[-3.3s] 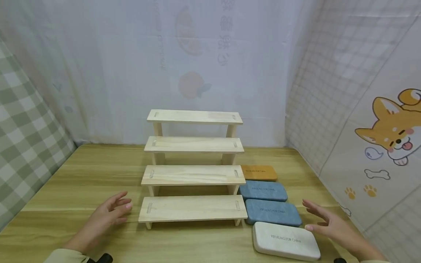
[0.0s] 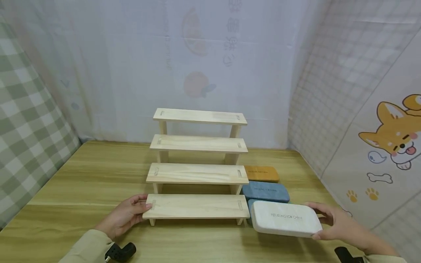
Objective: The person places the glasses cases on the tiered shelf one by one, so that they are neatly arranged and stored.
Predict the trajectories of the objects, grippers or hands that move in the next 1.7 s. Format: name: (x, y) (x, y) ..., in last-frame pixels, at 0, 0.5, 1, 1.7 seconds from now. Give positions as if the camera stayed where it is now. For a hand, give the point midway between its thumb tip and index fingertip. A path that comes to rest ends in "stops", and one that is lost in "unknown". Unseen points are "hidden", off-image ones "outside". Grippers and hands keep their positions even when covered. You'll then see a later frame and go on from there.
white glasses case: (286, 218) (271, 185) (254, 159) hidden
right hand: (313, 219) (297, 186) (276, 160) unknown

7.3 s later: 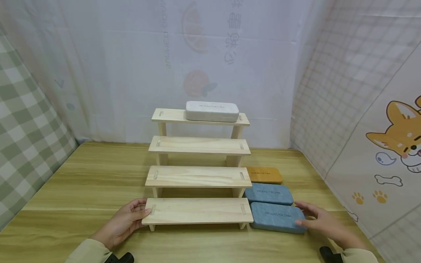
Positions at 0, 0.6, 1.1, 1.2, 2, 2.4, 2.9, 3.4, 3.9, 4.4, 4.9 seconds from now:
blue glasses case: (279, 217) (279, 217) (279, 217) (280, 217) (289, 212) (293, 199) (285, 182) (268, 162) (247, 148) (231, 141) (218, 140)
right hand: (302, 212) (299, 218) (300, 219) (300, 219) (313, 214) (315, 202) (309, 184) (291, 163) (268, 150) (251, 143) (239, 139)

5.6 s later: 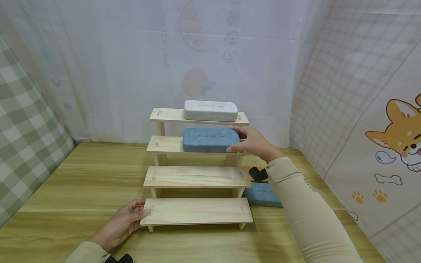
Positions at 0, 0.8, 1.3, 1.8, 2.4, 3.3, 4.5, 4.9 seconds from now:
blue glasses case: (264, 195) (264, 195) (264, 195) (264, 195) (264, 195) (264, 195) (276, 196) (276, 197)
right hand: (232, 138) (232, 138) (235, 138) (256, 142) (281, 159) (294, 182) (287, 195) (287, 195)

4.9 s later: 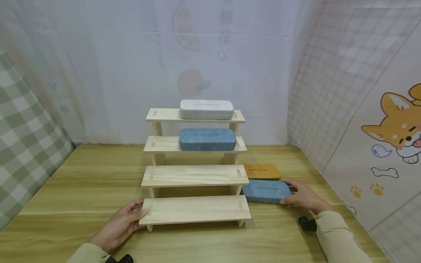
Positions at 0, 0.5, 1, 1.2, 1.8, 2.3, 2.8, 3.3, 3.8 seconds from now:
blue glasses case: (267, 191) (268, 191) (275, 191) (278, 188) (282, 182) (279, 176) (264, 174) (243, 173) (224, 171)
right hand: (285, 192) (288, 191) (297, 191) (301, 189) (307, 183) (305, 176) (289, 174) (267, 172) (249, 169)

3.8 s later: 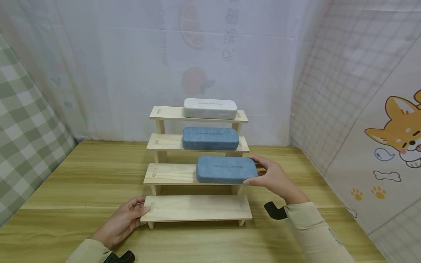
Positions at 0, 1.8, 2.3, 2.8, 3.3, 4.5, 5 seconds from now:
blue glasses case: (227, 170) (212, 170) stops
right hand: (251, 169) (235, 168) (235, 169) (239, 168) (261, 165) (278, 169) (280, 173)

